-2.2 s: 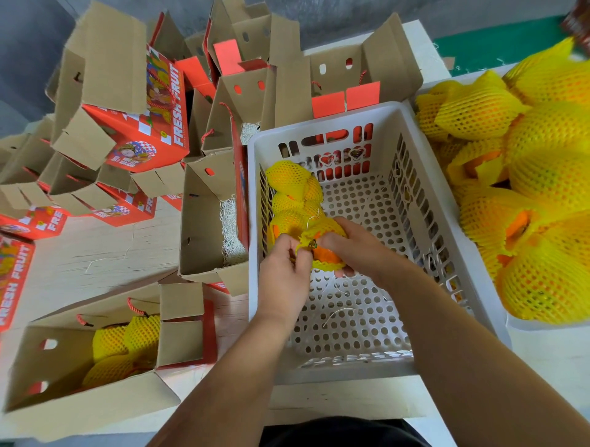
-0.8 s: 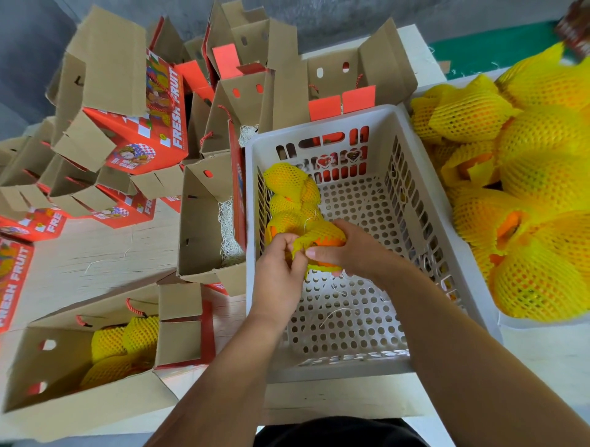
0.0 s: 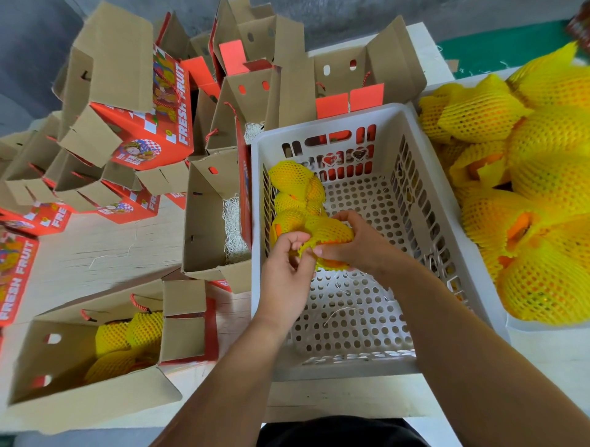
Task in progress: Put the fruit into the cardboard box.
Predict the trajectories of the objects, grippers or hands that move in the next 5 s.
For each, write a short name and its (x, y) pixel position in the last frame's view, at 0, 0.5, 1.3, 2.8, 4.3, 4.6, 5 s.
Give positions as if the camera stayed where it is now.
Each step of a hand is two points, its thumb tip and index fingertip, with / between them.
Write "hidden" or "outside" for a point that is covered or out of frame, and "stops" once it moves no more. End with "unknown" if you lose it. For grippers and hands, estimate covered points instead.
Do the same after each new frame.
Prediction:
orange fruit in yellow foam net: (328, 241) (328, 242) (296, 243) (22, 331) (135, 327) (139, 324) (142, 325)
orange fruit in yellow foam net: hidden hidden hidden (82, 330) (172, 327) (165, 318) (172, 318)
left hand: (309, 247)/(309, 235) (306, 249)/(308, 238) (299, 232)/(311, 237) (14, 342)/(41, 307) (138, 342)/(154, 328) (135, 340)/(158, 327) (122, 326)/(133, 325)
right hand: (314, 248)/(327, 220) (320, 250)/(327, 225) (325, 256)/(310, 219) (54, 332)/(80, 318) (170, 318)/(189, 297) (164, 355)/(167, 317) (121, 332)/(125, 314)

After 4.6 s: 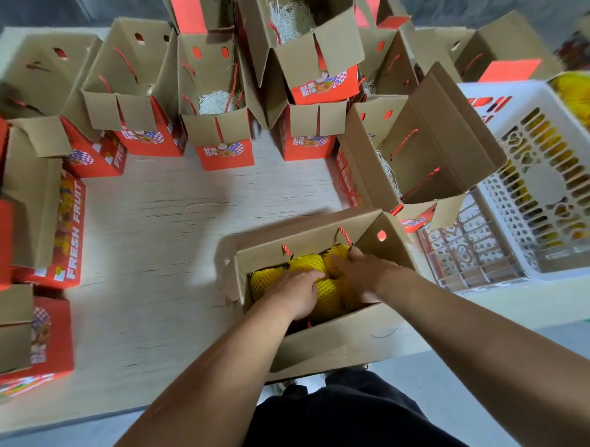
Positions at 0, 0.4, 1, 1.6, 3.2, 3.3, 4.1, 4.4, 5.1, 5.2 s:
orange fruit in yellow foam net: (446, 133) (446, 133) (446, 133) (434, 137) (499, 195) (501, 198) (514, 188) (540, 174) (354, 240) (298, 250)
orange fruit in yellow foam net: hidden hidden hidden hidden hidden hidden hidden hidden (393, 231) (372, 236)
left hand: (314, 281)/(325, 271) (345, 257)/(350, 258) (534, 193)/(528, 193) (468, 205)/(455, 199) (518, 214)/(506, 155) (514, 216)/(506, 161) (528, 201)/(497, 183) (570, 191)/(526, 155) (365, 243)/(353, 236) (309, 244)/(305, 247)
right hand: (361, 291)/(336, 259) (371, 256)/(358, 242) (526, 196)/(516, 190) (429, 154)/(439, 131) (474, 166)/(459, 186) (475, 166)/(458, 190) unknown

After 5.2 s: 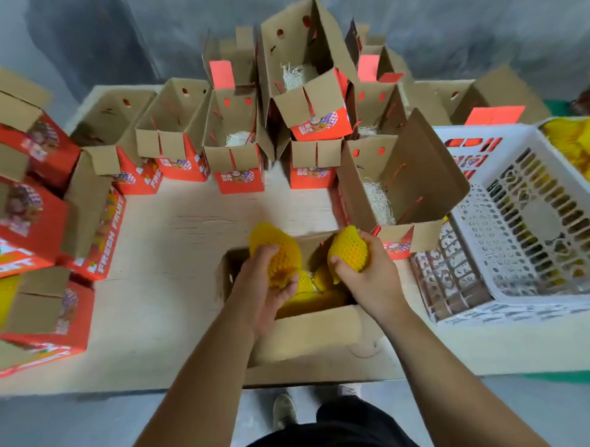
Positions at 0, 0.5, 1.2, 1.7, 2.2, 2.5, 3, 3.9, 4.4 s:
orange fruit in yellow foam net: (276, 253) hidden hidden (263, 295) stops
orange fruit in yellow foam net: (348, 250) (336, 264) (291, 278) (322, 279) (309, 279) stops
orange fruit in yellow foam net: (438, 202) (438, 202) (438, 202) (438, 202) (438, 202) (438, 202) (431, 213) (491, 218) (486, 226)
orange fruit in yellow foam net: (431, 187) (431, 187) (431, 187) (431, 187) (431, 187) (431, 187) (431, 187) (431, 187) (418, 202)
left hand: (281, 246)/(283, 252) (254, 293)/(272, 273) (269, 280)/(266, 278) (315, 278)/(320, 276) (471, 220)/(478, 224) (496, 209)/(496, 208) (472, 222)/(458, 223) (512, 226)/(472, 204) (499, 239)/(470, 217)
right hand: (330, 261)/(351, 234) (326, 285)/(346, 260) (300, 290)/(300, 262) (341, 271)/(328, 268) (485, 219)/(480, 210) (490, 211)/(481, 201) (430, 216)/(439, 200) (473, 201)/(454, 220) (424, 208)/(413, 194)

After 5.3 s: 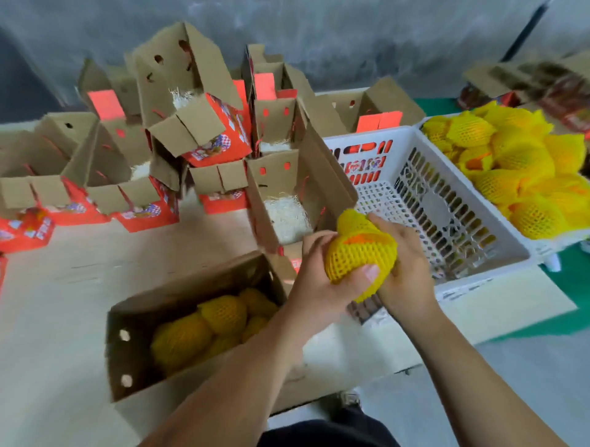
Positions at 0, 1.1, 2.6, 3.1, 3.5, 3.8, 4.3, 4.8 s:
orange fruit in yellow foam net: (360, 261) (191, 341) (191, 335) (180, 350) (168, 361) stops
orange fruit in yellow foam net: (356, 225) (247, 300) (238, 304) (257, 294) stops
left hand: (372, 271)/(350, 240) (208, 359)/(197, 316) (175, 324)/(193, 310) (153, 330)/(154, 314) (172, 338)/(160, 320) (186, 300)/(191, 296) (399, 226)/(403, 214) (381, 219)/(373, 222)
right hand: (363, 252)/(369, 220) (173, 350)/(184, 338) (223, 330)/(230, 290) (173, 355)/(187, 321) (151, 365)/(186, 345) (180, 333)/(187, 328) (405, 219)/(397, 223) (343, 203)/(348, 178)

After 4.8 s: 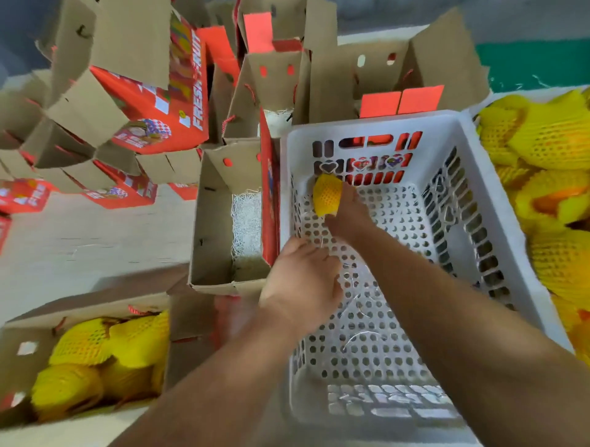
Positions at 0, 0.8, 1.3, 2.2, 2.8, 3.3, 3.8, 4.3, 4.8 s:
orange fruit in yellow foam net: (327, 195) (344, 231) (65, 380) (96, 377) (134, 370) hidden hidden hidden hidden
orange fruit in yellow foam net: (560, 263) (560, 263) (560, 263) (560, 263) (560, 263) (560, 263) (560, 263) (582, 271) (549, 267)
left hand: (340, 275)/(334, 272) (342, 308)/(349, 310) (43, 392)/(44, 361) (77, 387)/(100, 356) (124, 376)/(139, 356) (131, 355)/(139, 359) (504, 375)/(521, 381) outside (565, 303)/outside
right hand: (327, 219)/(345, 183) (334, 259)/(349, 212) (66, 416)/(78, 344) (110, 379)/(116, 338) (149, 329)/(155, 305) (139, 359)/(140, 354) (540, 355)/(524, 320) outside outside

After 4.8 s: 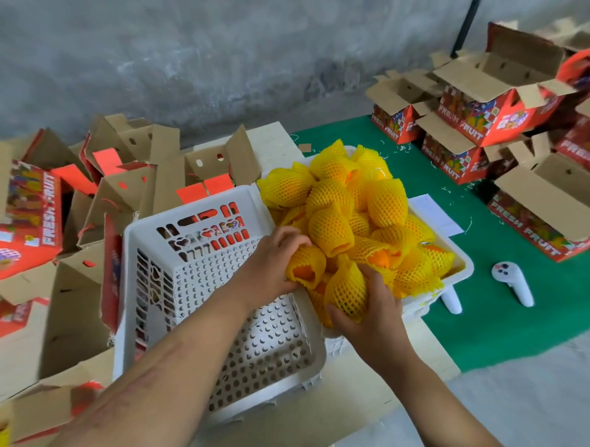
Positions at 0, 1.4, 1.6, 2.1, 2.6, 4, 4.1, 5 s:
orange fruit in yellow foam net: (306, 265) outside outside outside outside outside outside hidden
orange fruit in yellow foam net: (347, 289) outside outside outside (28, 436) outside outside hidden
left hand: (304, 285)/(309, 242) outside outside outside outside outside outside outside
right hand: (326, 308)/(351, 268) outside outside outside outside/(23, 421) outside outside outside

